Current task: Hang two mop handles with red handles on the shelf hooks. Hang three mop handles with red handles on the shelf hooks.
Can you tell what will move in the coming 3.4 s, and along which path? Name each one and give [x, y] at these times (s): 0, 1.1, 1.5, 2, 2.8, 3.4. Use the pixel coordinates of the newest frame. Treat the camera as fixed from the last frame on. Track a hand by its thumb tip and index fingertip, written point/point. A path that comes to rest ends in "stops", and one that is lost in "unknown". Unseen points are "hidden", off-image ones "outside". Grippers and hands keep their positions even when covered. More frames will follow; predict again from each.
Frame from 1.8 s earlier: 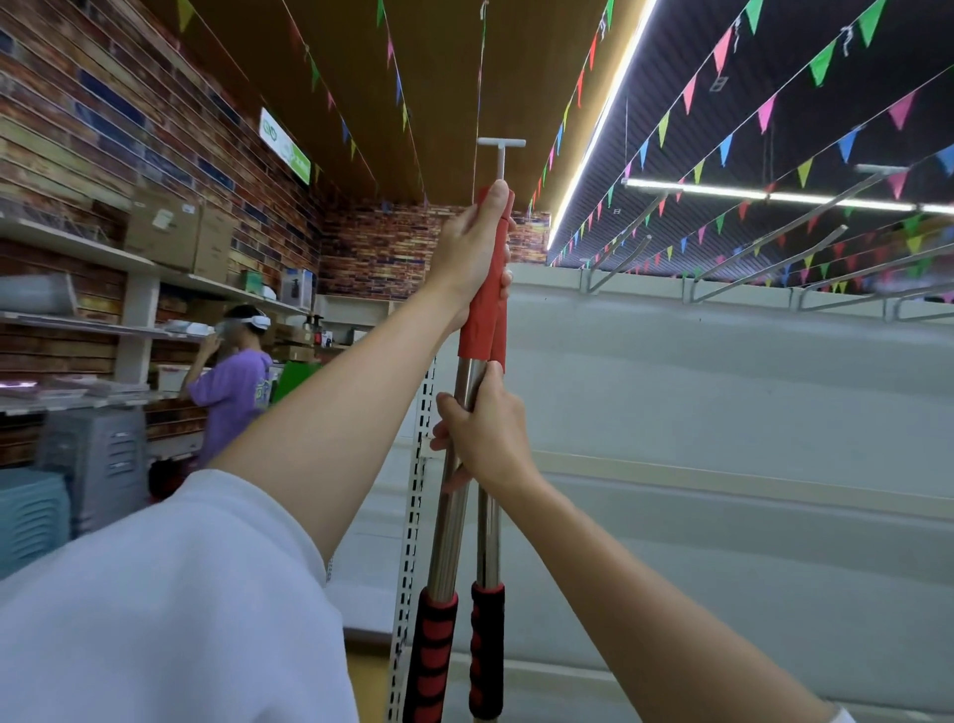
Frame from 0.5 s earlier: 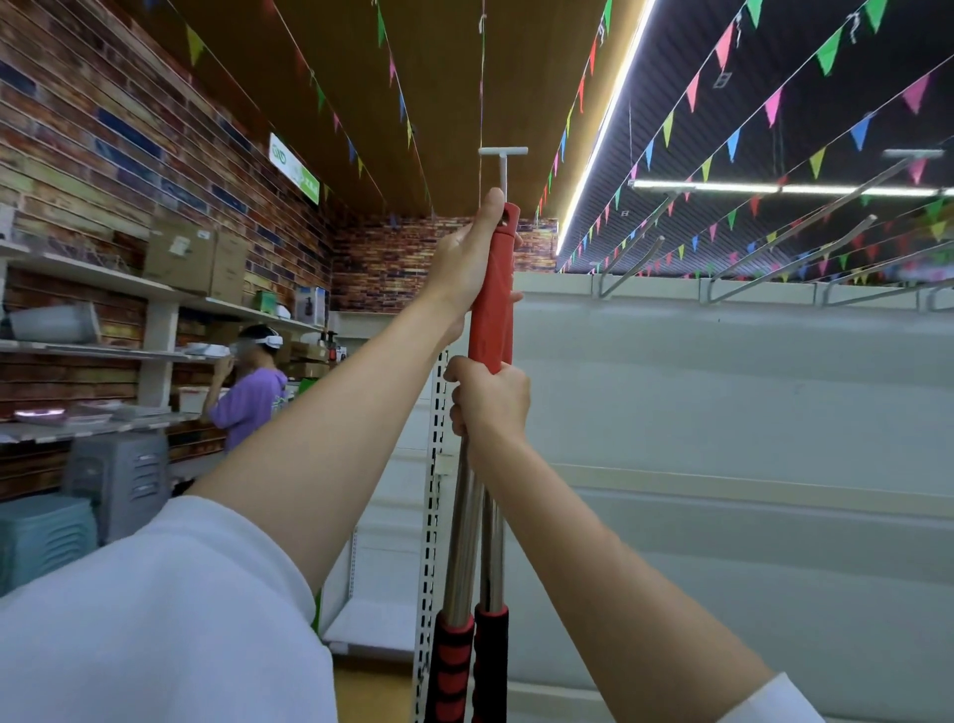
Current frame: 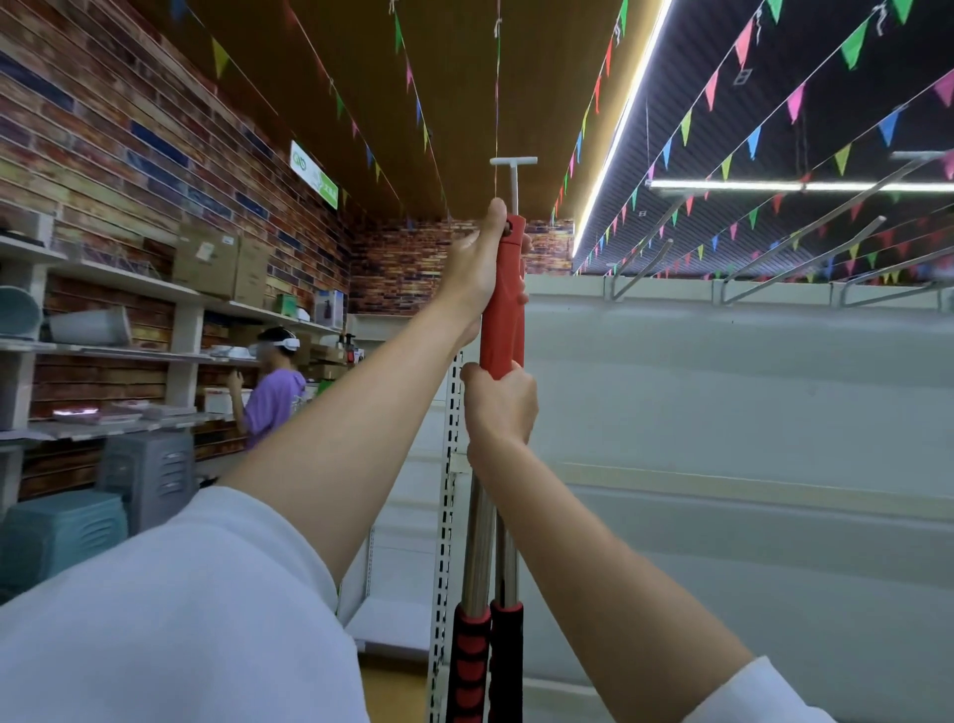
red-handled mop with red-and-black striped grip: [474, 589] [447, 580] [463, 582] [488, 621] hidden hidden
left hand: [500, 201]/[527, 249] [495, 215]/[526, 246] [504, 248]/[516, 253] [514, 325]/[490, 314] outside unknown
right hand: [469, 374]/[473, 376] [463, 373]/[458, 372] [467, 384]/[471, 388] [492, 431]/[521, 440] outside unknown

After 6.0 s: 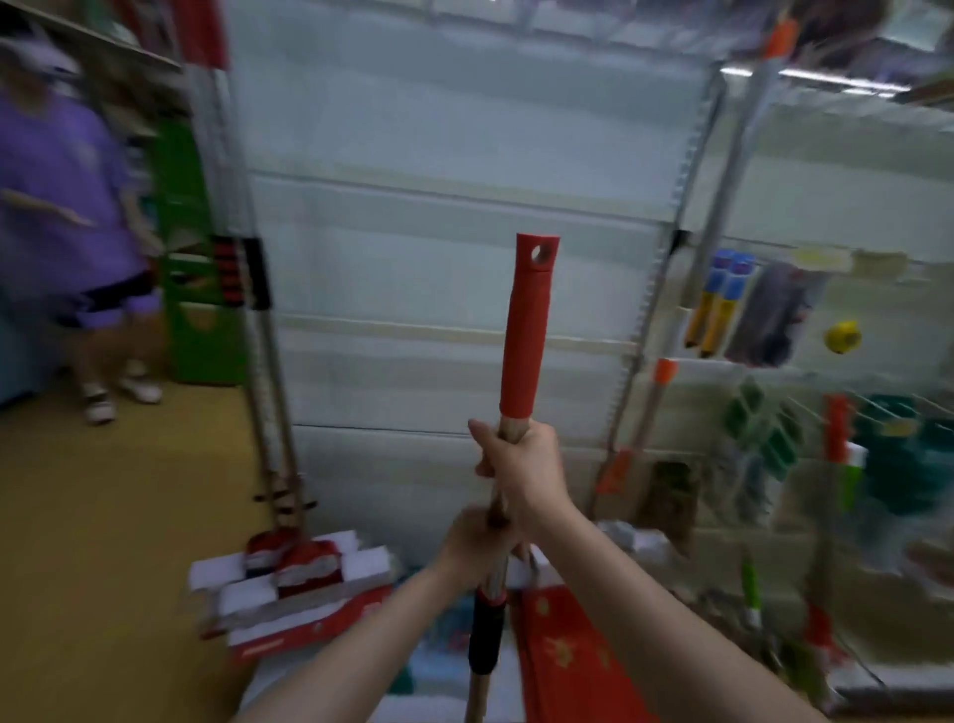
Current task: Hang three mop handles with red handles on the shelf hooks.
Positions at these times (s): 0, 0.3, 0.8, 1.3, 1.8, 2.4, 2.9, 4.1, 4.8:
red-handled mop with black grip: [496, 552] [251, 470] [82, 355] [79, 218] [70, 150] [102, 144] [134, 153] [136, 157] [115, 140]
left hand: [518, 517]/[521, 540] [307, 446]/[271, 470] [133, 352]/[97, 356] [111, 227]/[87, 226] [111, 164]/[91, 159] [146, 164]/[123, 160] [176, 181]/[157, 179] [178, 188]/[163, 182] [181, 187]/[166, 183]
right hand: [469, 421]/[483, 438] [214, 311]/[235, 334] [56, 142]/[73, 147] [60, 34]/[71, 32] outside outside outside outside/[136, 12] outside

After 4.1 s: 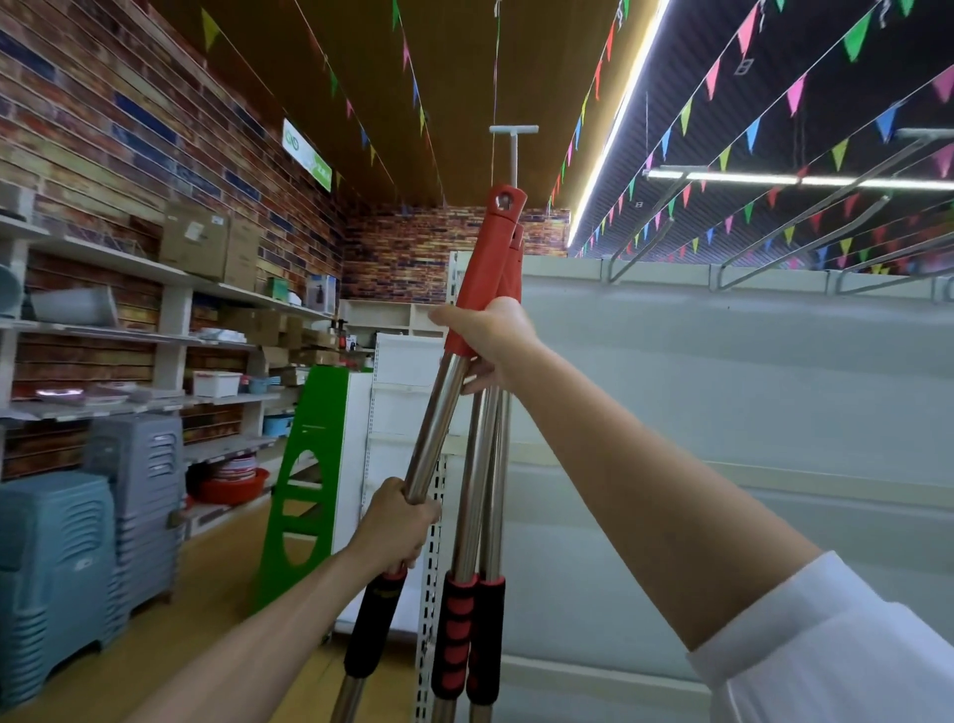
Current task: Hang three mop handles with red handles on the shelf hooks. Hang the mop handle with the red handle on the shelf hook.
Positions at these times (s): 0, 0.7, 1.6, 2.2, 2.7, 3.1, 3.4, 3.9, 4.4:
red-handled mop with black grip: [416, 492] [421, 489] [417, 492] [440, 510] [469, 576] [454, 677] stops
left hand: [433, 512]/[422, 509] [440, 513]/[429, 513] [437, 512]/[426, 511] [454, 532]/[446, 544] [510, 546]/[473, 527] outside outside unknown
right hand: [419, 313]/[456, 325] [483, 164]/[476, 241] [502, 171]/[506, 210] [530, 272]/[504, 262] [618, 433]/[587, 437] outside/[947, 711] outside unknown

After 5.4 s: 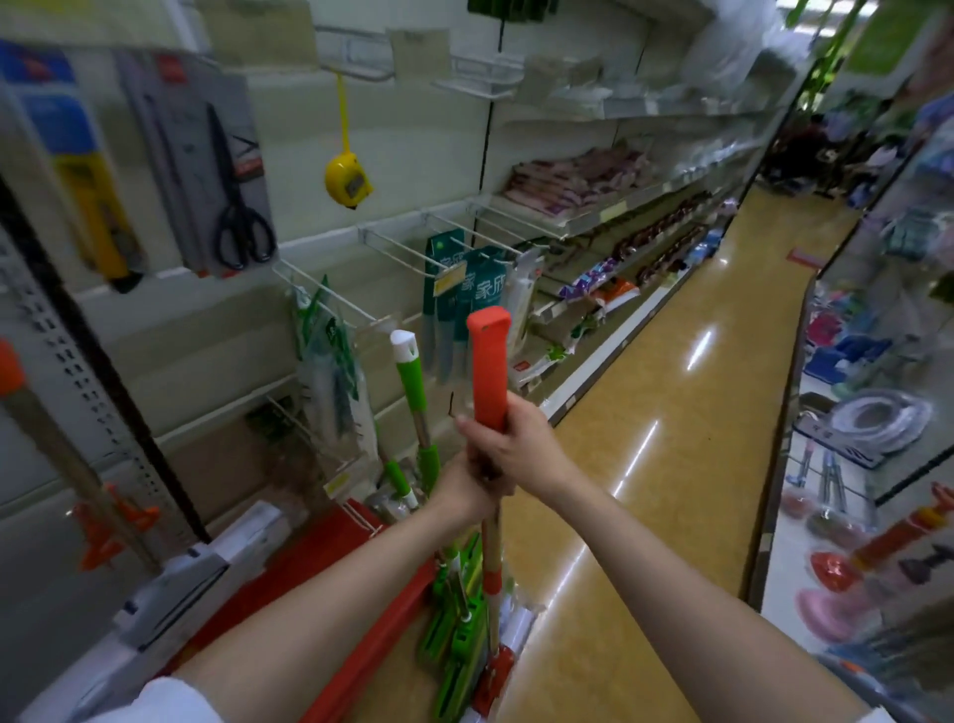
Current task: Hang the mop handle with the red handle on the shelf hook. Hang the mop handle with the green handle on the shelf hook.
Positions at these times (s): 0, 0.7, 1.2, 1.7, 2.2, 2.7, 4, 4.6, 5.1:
mop with bright orange-red handle and collar: [490, 529] outside hidden hidden hidden hidden hidden hidden hidden
left hand: [503, 472]/[493, 442] outside unknown

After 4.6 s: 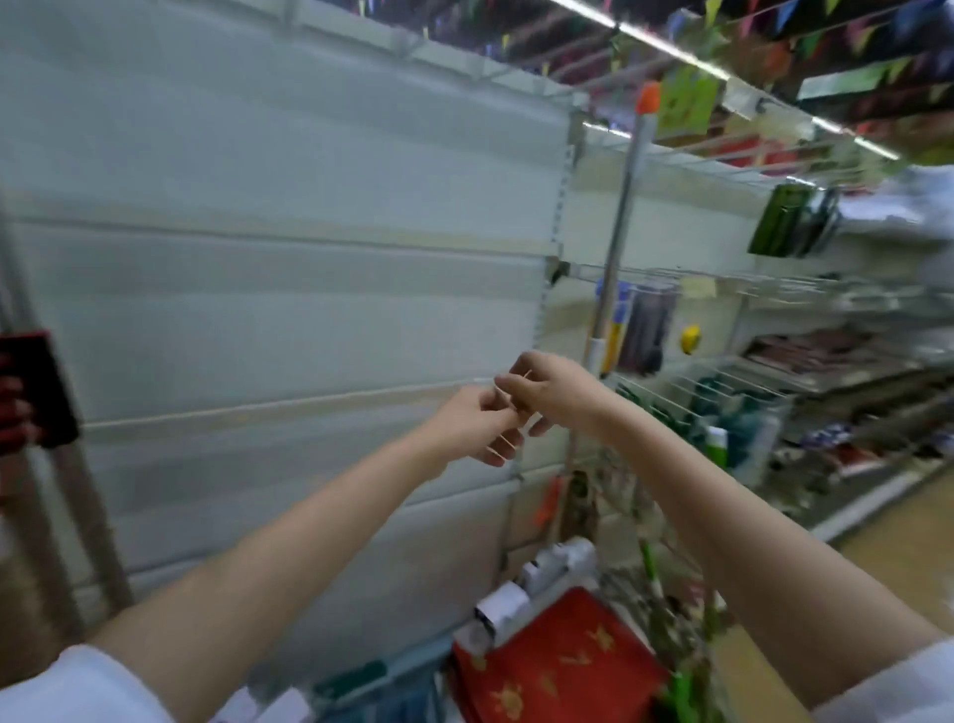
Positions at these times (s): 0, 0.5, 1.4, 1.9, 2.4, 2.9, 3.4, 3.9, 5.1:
green mop with white cap and long foam grip: [713, 574] [713, 574] [725, 550] [755, 561] [770, 569] [742, 545] [653, 523] [571, 441] [507, 289]
left hand: [528, 410]/[524, 420] [799, 534]/[799, 539] [743, 452]/[708, 455] [776, 467]/[752, 464] [788, 501]/[778, 490] [751, 467]/[765, 460] [669, 413]/[684, 401] [580, 302]/[604, 293] [523, 87]/[529, 84]
right hand: [497, 376]/[507, 386] [811, 504]/[814, 521] [806, 461]/[803, 471] [808, 465]/[796, 468] [789, 491]/[773, 484] [768, 456]/[759, 447] [673, 397]/[673, 394] [574, 282]/[596, 287] [493, 57]/[487, 68]

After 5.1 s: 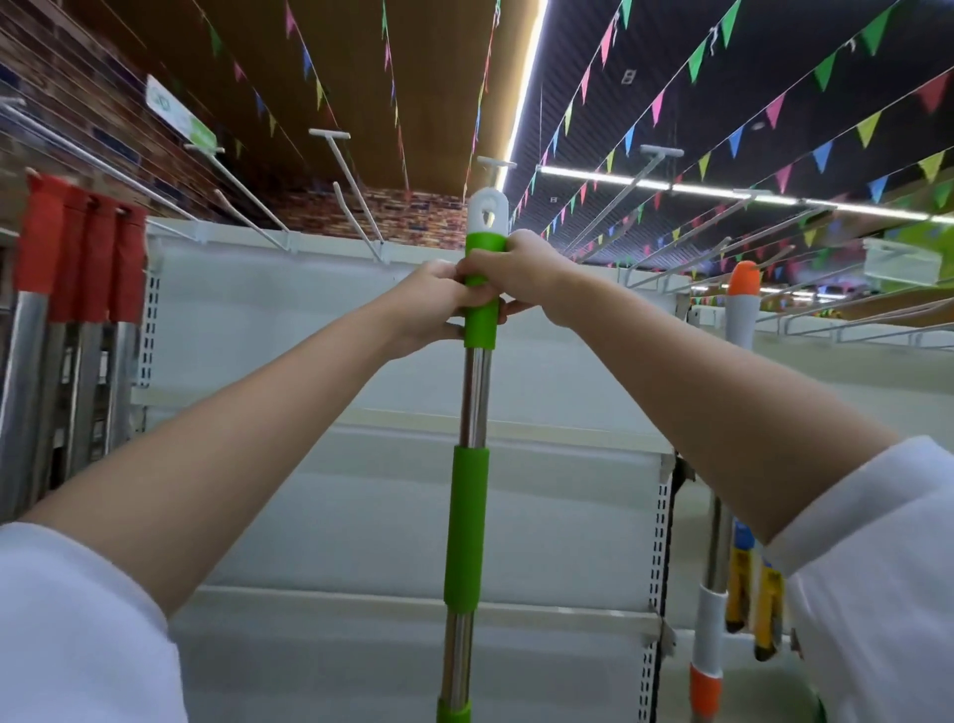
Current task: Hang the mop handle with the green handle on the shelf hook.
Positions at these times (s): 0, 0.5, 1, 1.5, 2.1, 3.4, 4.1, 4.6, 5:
green mop with white cap and long foam grip: [467, 514] [460, 483] [455, 482] [448, 521] hidden hidden hidden hidden hidden
left hand: [495, 291]/[506, 287] [486, 287]/[494, 284] [478, 313]/[461, 318] [552, 467]/[549, 471] outside outside outside outside outside
right hand: [456, 269]/[467, 277] [458, 264]/[470, 270] [455, 295]/[463, 308] [549, 449]/[553, 469] outside outside outside outside outside

